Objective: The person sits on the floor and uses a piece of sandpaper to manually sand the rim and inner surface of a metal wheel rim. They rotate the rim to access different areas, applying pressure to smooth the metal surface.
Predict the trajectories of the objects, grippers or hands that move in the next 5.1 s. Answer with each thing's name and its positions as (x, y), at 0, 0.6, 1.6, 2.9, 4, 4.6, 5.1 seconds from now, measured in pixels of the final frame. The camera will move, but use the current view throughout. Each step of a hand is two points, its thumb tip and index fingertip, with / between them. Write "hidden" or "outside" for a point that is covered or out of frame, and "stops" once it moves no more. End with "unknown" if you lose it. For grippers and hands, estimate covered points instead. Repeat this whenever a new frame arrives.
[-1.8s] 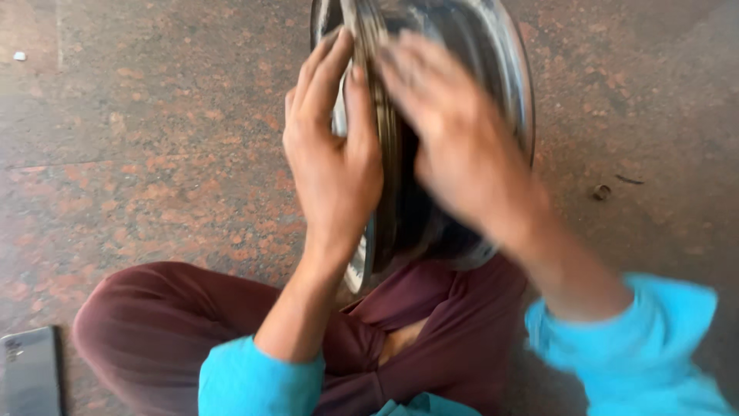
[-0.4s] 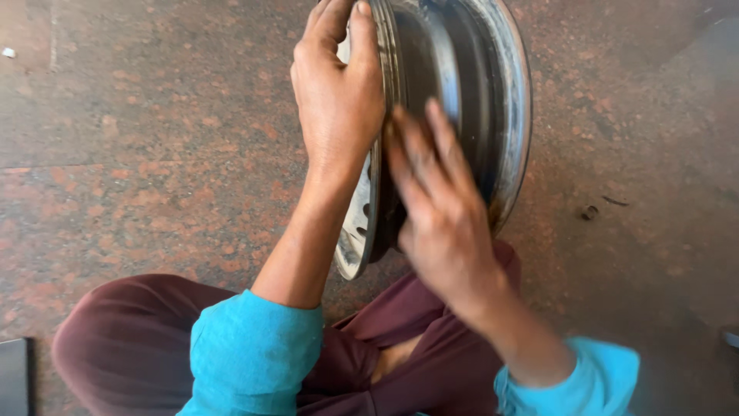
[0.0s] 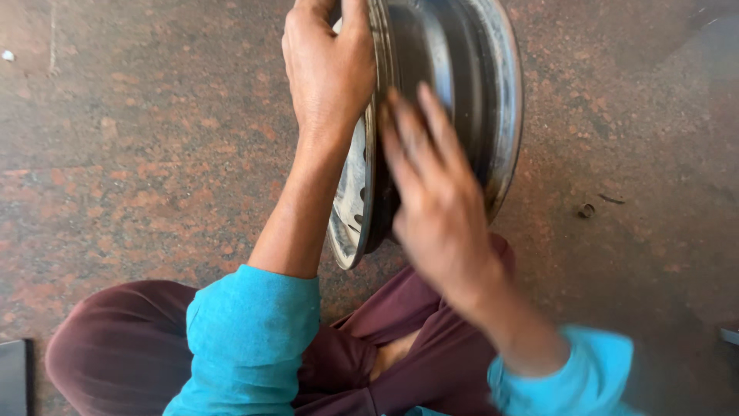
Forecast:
metal wheel rim: (418, 113) (418, 122) (436, 137) (418, 133) (420, 120) stops
piece of dark sandpaper: (385, 110) (390, 105) outside (430, 74) (407, 5) (422, 37) (413, 55)
left hand: outside (355, 1)/outside (424, 116)/(395, 58) (379, 88)/(364, 47) (372, 40)/outside outside/(366, 2) outside
right hand: (433, 176)/(388, 129) (433, 149)/(390, 109) outside (406, 71)/(424, 82) outside (405, 27)/(417, 52) (392, 43)/(399, 71)

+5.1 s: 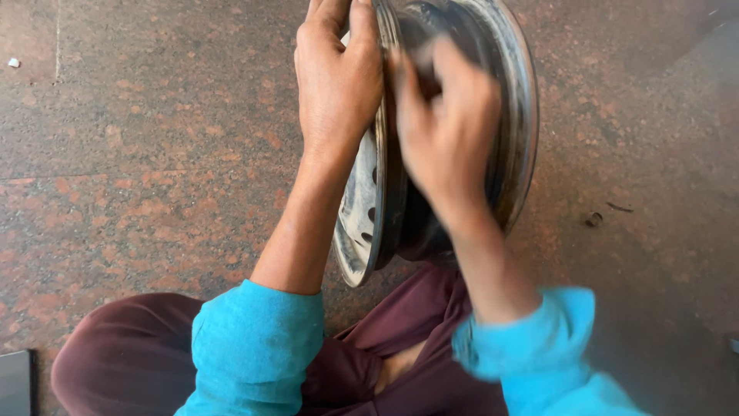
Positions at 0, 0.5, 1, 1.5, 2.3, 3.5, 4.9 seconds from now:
metal wheel rim: (430, 127) (437, 123) (440, 126) (435, 116) (429, 130) (439, 142) (428, 139)
piece of dark sandpaper: (420, 67) (399, 169) (403, 141) (405, 147) (397, 22) (398, 187) (394, 30)
left hand: outside (357, 0)/outside (361, 17)/outside (364, 15)/outside outside (363, 74)/(362, 22) (359, 20)/outside
right hand: (399, 56)/(406, 82) (398, 177)/(392, 166) (404, 144)/(397, 142) (409, 154)/(402, 151) (386, 11)/(389, 38) (406, 185)/(397, 185) (386, 23)/(389, 58)

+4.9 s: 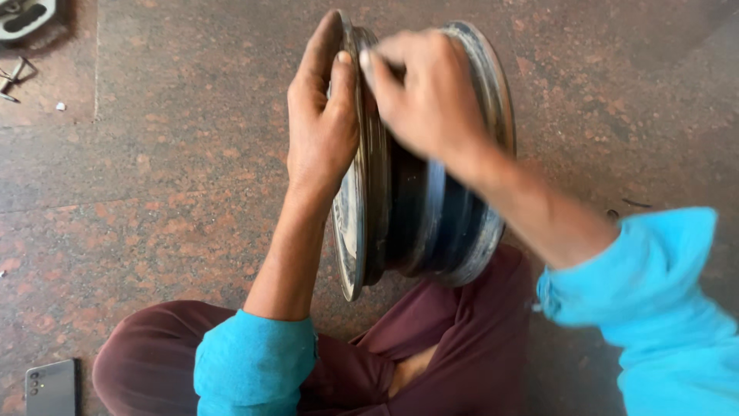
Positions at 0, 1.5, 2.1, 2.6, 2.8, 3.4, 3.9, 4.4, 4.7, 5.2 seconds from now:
metal wheel rim: (418, 156) (425, 170) (421, 172) (441, 192) (429, 181) (393, 176) (381, 156) (377, 162) (380, 167) (380, 174)
piece of dark sandpaper: (375, 60) (365, 60) (364, 69) (364, 47) outside (438, 57) (484, 82) (496, 86) (420, 73) (433, 75)
left hand: (342, 55)/(331, 11) (348, 125)/(329, 69) (363, 147)/(339, 82) (379, 163)/(346, 104) (389, 179)/(348, 135) (372, 77)/(333, 62) (365, 81)/(326, 34) (362, 130)/(310, 73) (371, 136)/(320, 82) (362, 143)/(307, 92)
right hand: (366, 55)/(374, 85) (368, 60)/(364, 77) (360, 60)/(363, 86) (357, 27)/(374, 60) outside/(402, 1) (445, 44)/(438, 56) (479, 91)/(481, 79) (484, 94)/(500, 81) (414, 93)/(431, 78) (432, 95)/(439, 78)

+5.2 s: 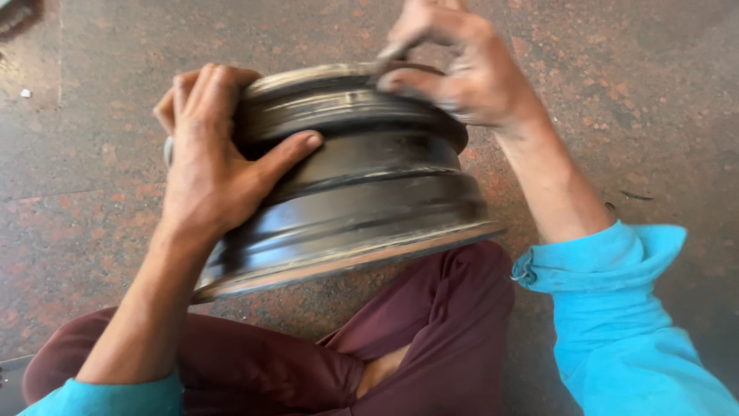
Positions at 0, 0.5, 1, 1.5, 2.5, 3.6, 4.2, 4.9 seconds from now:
metal wheel rim: (341, 179) (349, 182) (344, 180) (343, 177) (346, 181) (351, 191) (358, 178) (349, 157)
piece of dark sandpaper: (398, 69) (433, 73) (441, 79) (429, 72) (402, 68) (364, 86) (411, 69) (392, 40)
left hand: (318, 145)/(257, 89) (308, 150)/(248, 98) (317, 148)/(254, 96) (325, 142)/(267, 85) (316, 151)/(255, 102) (344, 148)/(284, 96) (347, 139)/(293, 81) (327, 114)/(269, 71)
right hand: (397, 92)/(407, 72) (420, 94)/(404, 78) (433, 89)/(416, 70) (414, 96)/(400, 69) (384, 85)/(372, 63) (368, 108)/(356, 76) (397, 87)/(384, 63) (374, 64)/(363, 35)

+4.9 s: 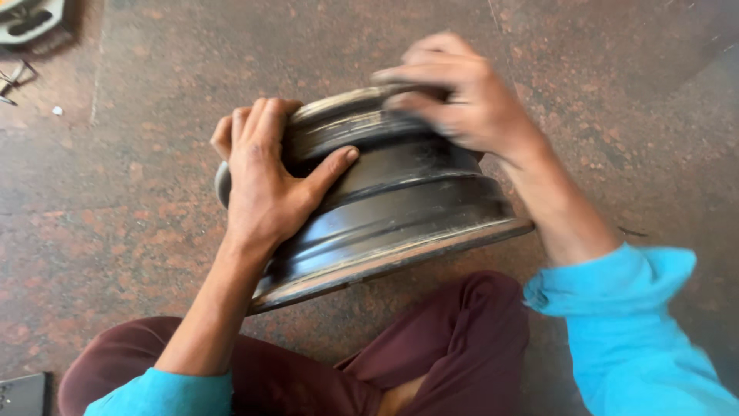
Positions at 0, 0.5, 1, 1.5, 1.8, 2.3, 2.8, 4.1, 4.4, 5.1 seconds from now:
metal wheel rim: (372, 194) (375, 191) (421, 198) (449, 196) (439, 183) (425, 176) (426, 171) (413, 162) (419, 173) (425, 162)
piece of dark sandpaper: (413, 92) (509, 136) (489, 50) (447, 85) (405, 145) (391, 44) (396, 44) (421, 117) (400, 55) (412, 70)
left hand: (354, 156)/(302, 116) (339, 154)/(288, 127) (393, 194)/(332, 179) (396, 236)/(360, 213) (384, 121)/(367, 90) (380, 121)/(370, 87) (387, 118)/(375, 87) (383, 155)/(365, 119) (380, 151)/(366, 116) (377, 85)/(372, 61)
right hand: (397, 113)/(387, 87) (496, 135)/(498, 135) (503, 62)/(471, 61) (448, 83)/(444, 81) (408, 143)/(405, 126) (382, 51)/(383, 45) (387, 42)/(391, 43) (412, 125)/(416, 122) (391, 59)/(398, 54) (398, 68)/(411, 73)

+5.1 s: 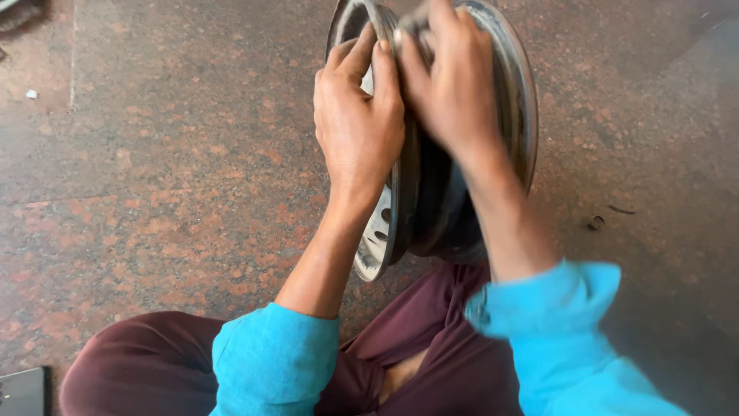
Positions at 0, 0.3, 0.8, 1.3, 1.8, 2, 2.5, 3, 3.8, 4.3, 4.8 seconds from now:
metal wheel rim: (430, 136) (428, 128) (424, 130) (436, 121) (443, 145) (444, 158) (442, 160) (437, 155) (428, 141) (423, 127) (421, 122)
piece of dark sandpaper: (416, 32) (417, 97) (419, 112) outside outside (441, 7) (409, 115) (409, 123) (382, 56) (387, 42) (386, 39)
left hand: (382, 48)/(373, 20) (370, 56)/(359, 26) (373, 63)/(361, 28) (441, 164)/(404, 109) (431, 136)/(389, 78) (413, 144)/(391, 97) (391, 141)/(372, 87) (384, 119)/(368, 70) (369, 61)/(357, 24) (364, 19)/outside (358, 8)/outside
right hand: (400, 30)/(414, 35) (395, 92)/(405, 91) (406, 113)/(414, 106) outside outside (459, 4)/outside (444, 176)/(417, 128) (453, 182)/(407, 152) (439, 113)/(387, 51) (445, 115)/(389, 55) (437, 114)/(387, 52)

